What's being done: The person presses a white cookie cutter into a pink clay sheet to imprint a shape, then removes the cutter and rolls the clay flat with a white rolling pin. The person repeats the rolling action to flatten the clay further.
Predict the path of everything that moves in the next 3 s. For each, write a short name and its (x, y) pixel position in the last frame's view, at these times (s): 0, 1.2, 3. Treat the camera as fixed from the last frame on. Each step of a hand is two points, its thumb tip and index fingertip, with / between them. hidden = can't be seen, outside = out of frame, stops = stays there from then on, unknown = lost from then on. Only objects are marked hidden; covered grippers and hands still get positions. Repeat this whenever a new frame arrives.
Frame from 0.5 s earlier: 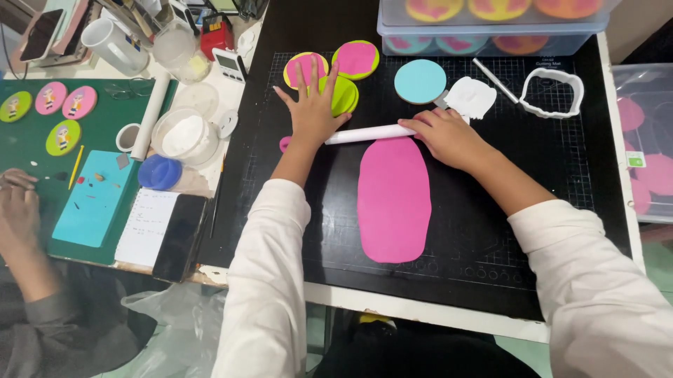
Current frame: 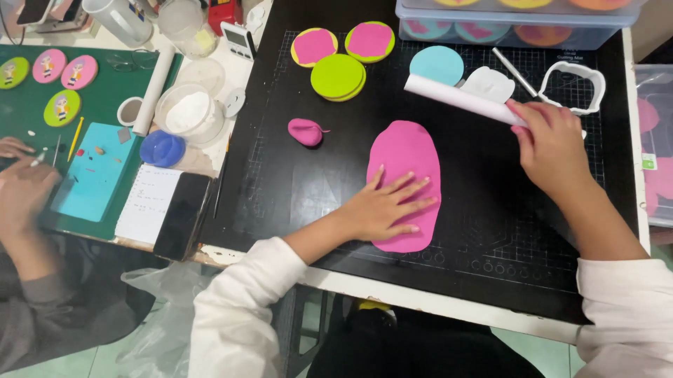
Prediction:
white rolling pin: (473, 104) (401, 221) (448, 142)
left hand: (419, 231)/(439, 198) (365, 205)/(356, 180) unknown
right hand: (518, 128)/(511, 105) (429, 230)/(435, 197) (494, 173)/(490, 149)

